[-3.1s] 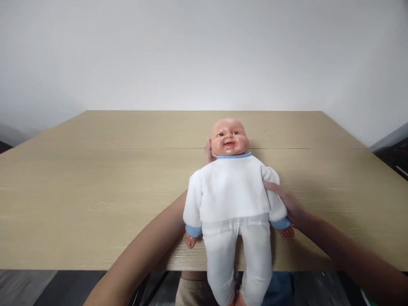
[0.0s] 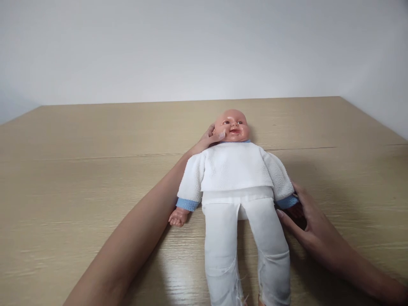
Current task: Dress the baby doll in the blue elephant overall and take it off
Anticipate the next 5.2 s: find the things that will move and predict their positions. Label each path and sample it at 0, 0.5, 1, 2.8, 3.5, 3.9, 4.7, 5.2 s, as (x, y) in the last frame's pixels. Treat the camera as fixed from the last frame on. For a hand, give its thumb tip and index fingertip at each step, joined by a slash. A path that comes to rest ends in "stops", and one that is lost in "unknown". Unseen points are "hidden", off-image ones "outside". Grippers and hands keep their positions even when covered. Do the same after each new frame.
blue elephant overall: hidden hidden hidden outside hidden hidden hidden (255, 256)
left hand: (226, 134)/(227, 124) (227, 132)/(226, 122) (227, 130)/(226, 124) outside unknown

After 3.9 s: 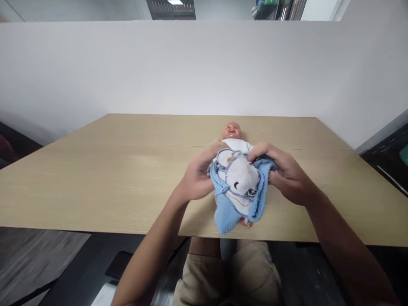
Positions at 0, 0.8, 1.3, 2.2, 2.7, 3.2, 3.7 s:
blue elephant overall: (239, 187) (230, 153) (229, 157) (231, 158) (241, 157) (239, 155) (238, 149)
left hand: (237, 184)/(236, 165) (234, 120)/(228, 119) (233, 119)/(219, 120) (233, 119)/(230, 129) (229, 121)/(227, 125) (240, 142)/(241, 141) (239, 131)/(244, 126)
right hand: (258, 172)/(248, 167) (230, 140)/(230, 144) (233, 156)/(232, 137) (236, 145)/(231, 140) (263, 106)/(254, 110) (262, 109)/(256, 123) (294, 102)/(295, 118)

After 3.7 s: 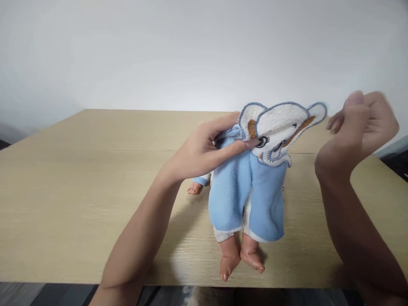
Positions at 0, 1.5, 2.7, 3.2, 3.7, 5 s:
blue elephant overall: (254, 174) (243, 178) (260, 190) (259, 201) (252, 240) (232, 226)
left hand: (257, 148)/(262, 137) (267, 147)/(260, 144) (239, 180)/(232, 175) (227, 215)/(227, 194) (251, 272)/(244, 237) (220, 236)/(219, 228)
right hand: (351, 99)/(348, 124) (257, 213)/(246, 190) (311, 248)/(271, 220) (278, 231)/(244, 189) (256, 242)/(250, 232) (234, 233)/(231, 205)

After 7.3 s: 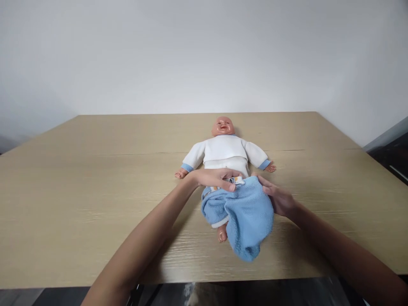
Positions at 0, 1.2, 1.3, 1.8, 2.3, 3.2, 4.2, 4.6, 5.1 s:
blue elephant overall: (241, 211) (238, 215) (239, 215) (238, 216) (240, 212) (241, 211) (241, 202) (240, 198) (243, 220)
left hand: (238, 194)/(239, 188) (245, 186)/(236, 182) (246, 190)/(239, 180) (242, 205)/(245, 191) (230, 225)/(236, 211) (239, 213)/(242, 208) (234, 215)/(240, 208) (241, 203)/(246, 200) (245, 218)/(247, 206)
right hand: (260, 191)/(250, 186) (249, 187)/(240, 199) (249, 194)/(240, 198) (249, 200)/(263, 191) (261, 193)/(252, 196) (258, 198)/(252, 198) (256, 209)/(241, 199) unknown

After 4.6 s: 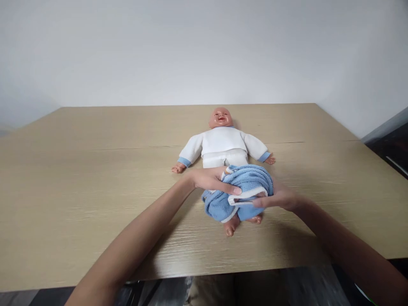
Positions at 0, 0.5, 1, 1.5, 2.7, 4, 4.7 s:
baby doll in white outfit: (224, 150) (224, 150) (224, 150) (224, 150) (224, 150) (224, 150) (222, 159)
blue elephant overall: (241, 192) (244, 214) (249, 214) (247, 218) (230, 196) (225, 183) (226, 179)
left hand: (243, 197)/(247, 193) (246, 212)/(248, 200) (239, 214)/(247, 196) (236, 215)/(239, 199) (212, 201)/(208, 194) (205, 163)/(203, 163) (210, 157)/(208, 157)

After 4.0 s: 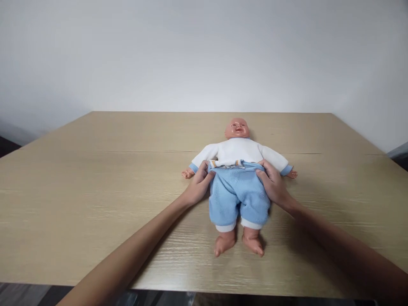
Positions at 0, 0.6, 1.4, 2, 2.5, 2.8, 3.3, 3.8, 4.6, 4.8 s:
left hand: (219, 170)/(217, 169) (225, 164)/(222, 164) (218, 166)/(228, 164) (218, 176)/(222, 176) (218, 175)/(217, 174) (219, 172)/(215, 173) (219, 168)/(217, 171) (221, 177)/(222, 170) (218, 158)/(217, 162) (218, 170)/(214, 175)
right hand: (256, 170)/(258, 174) (253, 161)/(256, 164) unknown

